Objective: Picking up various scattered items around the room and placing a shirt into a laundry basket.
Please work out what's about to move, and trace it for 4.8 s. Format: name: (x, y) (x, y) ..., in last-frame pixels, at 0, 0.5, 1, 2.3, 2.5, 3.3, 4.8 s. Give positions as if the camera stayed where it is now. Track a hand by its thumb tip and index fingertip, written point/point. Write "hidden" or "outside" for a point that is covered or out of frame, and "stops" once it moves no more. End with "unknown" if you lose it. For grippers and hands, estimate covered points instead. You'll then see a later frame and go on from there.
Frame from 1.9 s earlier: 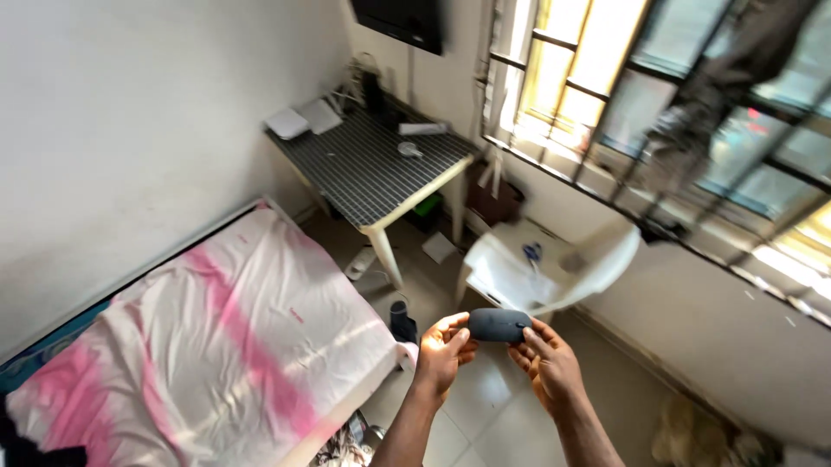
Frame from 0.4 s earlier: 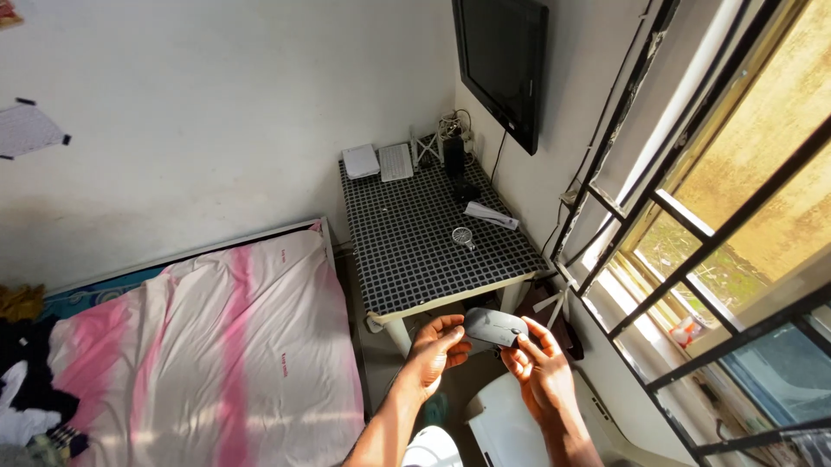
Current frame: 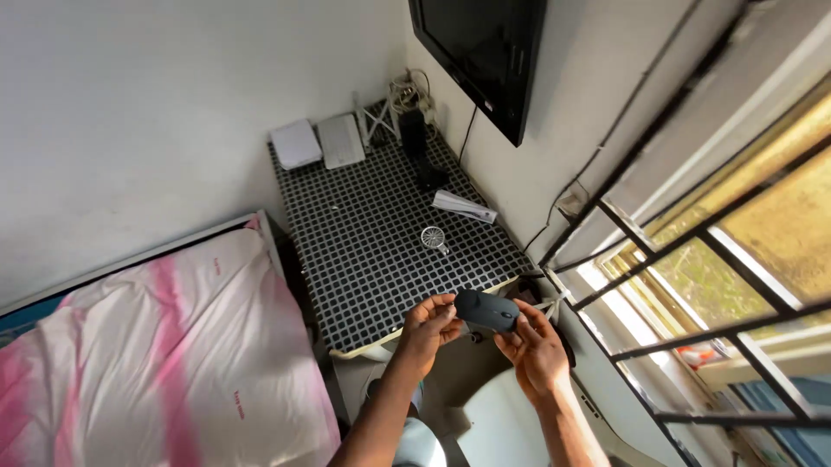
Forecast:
black computer mouse: (487, 310) (419, 218) (395, 198) (389, 153) stops
left hand: (452, 307)/(456, 299) (397, 213)/(402, 216) (379, 201)/(380, 200) (376, 158)/(378, 159) (366, 159)/(374, 164) (345, 181)/(370, 179) (522, 306)/(577, 325)
right hand: (524, 316)/(513, 302) (442, 229)/(438, 223) (427, 197)/(413, 204) (415, 154)/(405, 160) (419, 152)/(406, 161) (445, 164)/(423, 170) outside

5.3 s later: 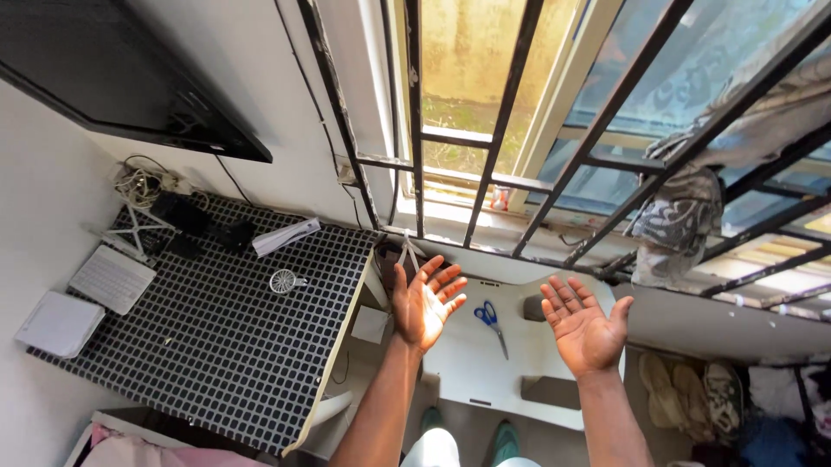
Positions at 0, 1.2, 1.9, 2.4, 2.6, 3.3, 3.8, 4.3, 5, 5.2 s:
left hand: (395, 266)/(442, 256) (586, 347)/(636, 363) outside outside outside outside outside outside unknown
right hand: (633, 295)/(569, 280) outside outside outside outside outside outside outside unknown

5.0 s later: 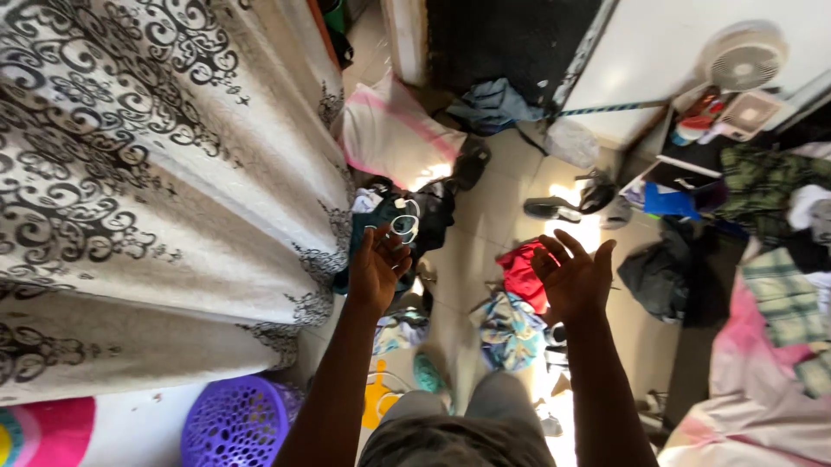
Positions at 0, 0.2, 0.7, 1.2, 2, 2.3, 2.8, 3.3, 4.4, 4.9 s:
left hand: (364, 232)/(386, 229) (348, 209)/(370, 207) (380, 151)/(400, 152) (485, 54)/(500, 63) (532, 31)/(544, 44) (522, 13)/(534, 27) outside outside (749, 22)/(742, 46) (765, 31)/(751, 54)
right hand: (616, 241)/(559, 234) (590, 228)/(539, 222) (602, 168)/(556, 168) (692, 92)/(641, 92) (754, 114)/(703, 105) (734, 94)/(684, 90) (720, 58)/(677, 53) (766, 121)/(728, 106) (749, 239)/(739, 216) (672, 214)/(676, 204)

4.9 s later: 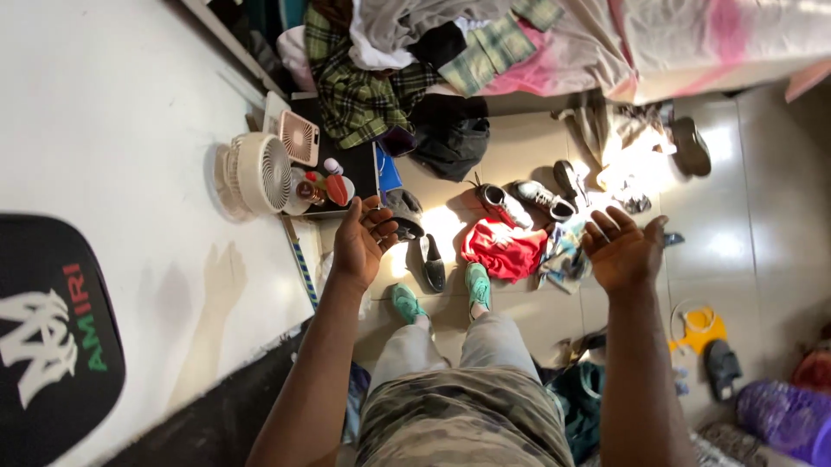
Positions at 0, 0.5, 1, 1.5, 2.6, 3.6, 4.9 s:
red shirt with black lettering: (504, 249) (504, 249) (504, 249) (504, 249) (504, 249) (504, 249) (518, 236)
left hand: (353, 201)/(374, 201) (422, 189)/(439, 196) (506, 203)/(515, 208) (581, 213)/(578, 216) (496, 177)/(498, 188) (498, 206)/(498, 215) (502, 241)/(500, 242)
right hand: (667, 219)/(609, 210) (701, 304)/(643, 274) (754, 327)/(696, 293) (794, 341)/(734, 306) (619, 290)/(584, 271) (570, 271)/(545, 260) (523, 251)/(498, 251)

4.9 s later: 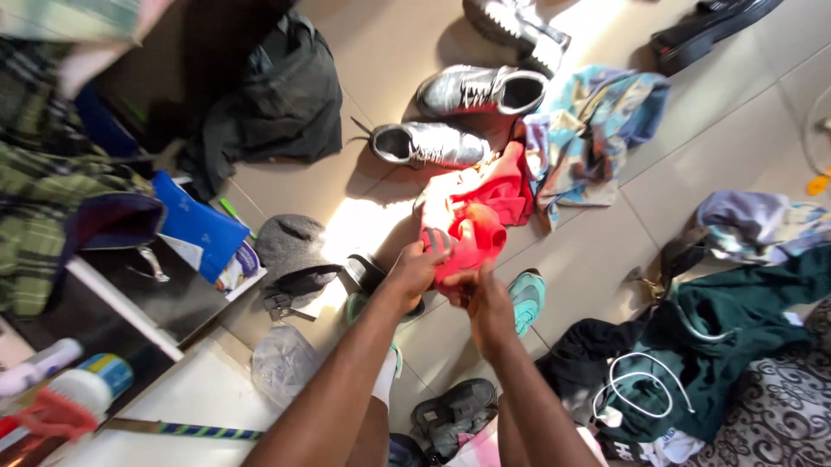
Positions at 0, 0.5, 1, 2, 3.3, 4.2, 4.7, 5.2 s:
red shirt with black lettering: (473, 221) (496, 276) (461, 320) hidden hidden hidden hidden hidden
left hand: (449, 249)/(451, 244) (469, 333)/(485, 307) (294, 356)/(305, 314) unknown
right hand: (492, 263)/(451, 282) (528, 321)/(505, 306) outside unknown

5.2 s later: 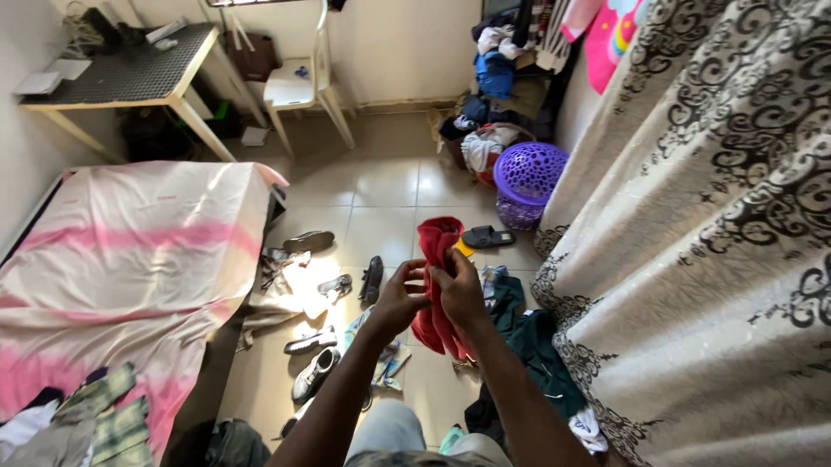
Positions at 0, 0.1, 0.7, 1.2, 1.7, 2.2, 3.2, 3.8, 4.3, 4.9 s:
red shirt with black lettering: (438, 285) (447, 278) (467, 219) (447, 170) (428, 121) (423, 96) (492, 142) (490, 143) (473, 129) (506, 110)
purple perforated laundry basket lid: (531, 171) (531, 171) (531, 171) (531, 171) (531, 171) (531, 171) (531, 171) (537, 168) (513, 151) (471, 159)
left hand: (430, 301)/(430, 264) (450, 310)/(443, 266) (434, 209)/(438, 211) (420, 175)/(430, 178) (409, 124)/(422, 127) (405, 95)/(418, 97) (478, 139)/(480, 144) (478, 140)/(482, 143) (458, 127)/(461, 130) (488, 111)/(493, 113)
right hand: (432, 266)/(431, 257) (444, 251)/(440, 242) (510, 224)/(499, 213) (458, 163)/(453, 164) (445, 105)/(441, 116) (511, 93)/(489, 112) (537, 155)/(542, 159) (534, 163)/(544, 158) (511, 146)/(518, 138) (488, 154)/(495, 144)

